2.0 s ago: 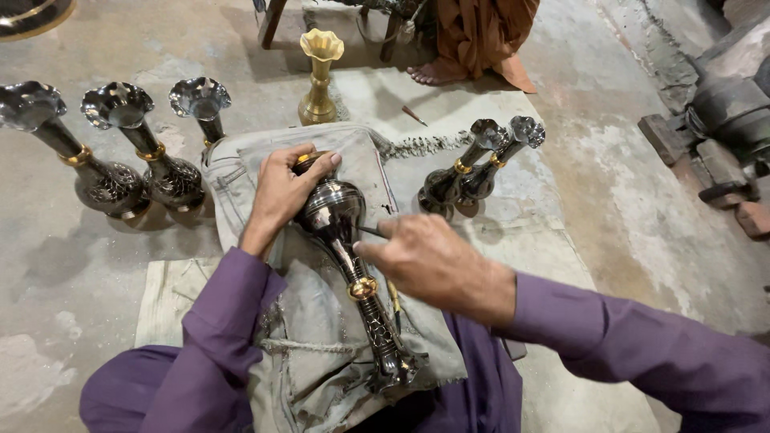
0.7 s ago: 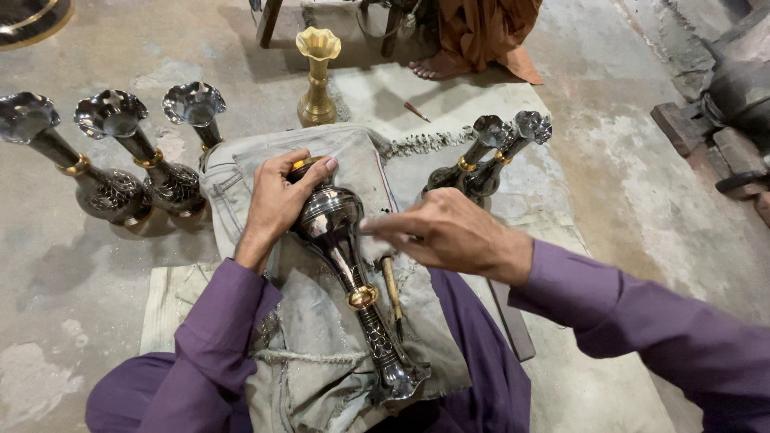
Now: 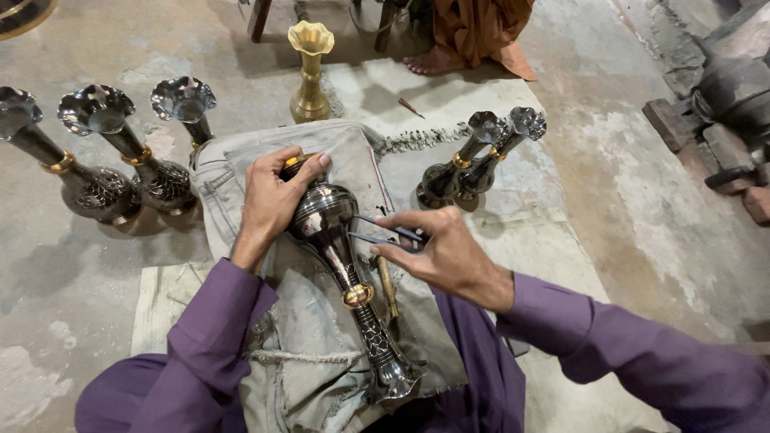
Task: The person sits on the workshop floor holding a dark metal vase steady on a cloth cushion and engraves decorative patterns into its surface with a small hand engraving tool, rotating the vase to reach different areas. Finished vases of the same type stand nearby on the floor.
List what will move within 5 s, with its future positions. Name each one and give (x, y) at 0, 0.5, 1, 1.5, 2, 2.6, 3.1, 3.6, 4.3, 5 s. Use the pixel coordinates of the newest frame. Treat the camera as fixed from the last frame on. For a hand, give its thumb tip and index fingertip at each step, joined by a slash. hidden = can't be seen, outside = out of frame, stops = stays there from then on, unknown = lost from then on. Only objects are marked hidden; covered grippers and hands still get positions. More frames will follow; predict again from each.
dark metal divider compass tool: (395, 236) (393, 227) (390, 227) (390, 227) (389, 229) (386, 224) (390, 239) (391, 250) (366, 234) (417, 363)
right hand: (378, 251)/(377, 226) (378, 244)/(381, 217) (375, 245)/(380, 217) (374, 246)/(379, 218) (366, 234)/(378, 234) (366, 235)/(376, 222) (373, 244)/(382, 241) (367, 230)/(373, 251) (368, 237)/(358, 214) (405, 386)/(398, 363)

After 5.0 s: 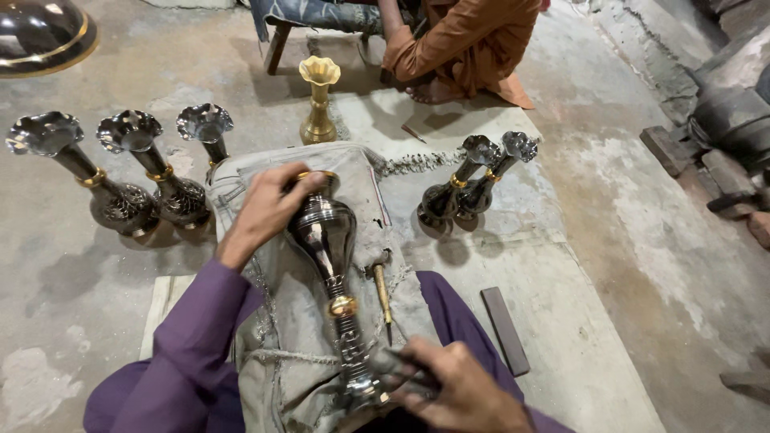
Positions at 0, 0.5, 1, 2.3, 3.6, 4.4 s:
dark metal divider compass tool: (411, 373) (437, 292) (409, 263) (396, 265) (364, 253) (349, 255)
left hand: (322, 174)/(317, 177) (313, 202)/(303, 183) (347, 256)/(312, 200) (348, 258)/(312, 203) (333, 265)/(346, 242) (327, 265)/(335, 245)
right hand: (399, 396)/(393, 372) (426, 315)/(424, 277) (400, 280)/(398, 243) (386, 277)/(385, 244) (385, 281)/(362, 252) (361, 271)/(341, 245)

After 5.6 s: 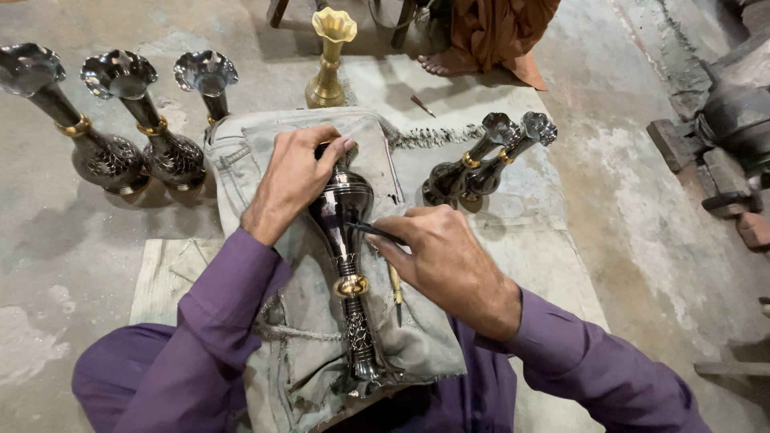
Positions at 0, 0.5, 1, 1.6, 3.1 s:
dark metal divider compass tool: (383, 233) (380, 233) (377, 231) (376, 218) (357, 214)
left hand: (348, 140)/(343, 141) (325, 166)/(334, 155) (345, 236)/(359, 218) (339, 228)/(348, 211) (341, 226)/(341, 204)
right hand: (371, 243)/(375, 231) (371, 242)/(375, 231) (368, 242)/(378, 234) (376, 229)/(367, 208) (366, 203)/(370, 205)

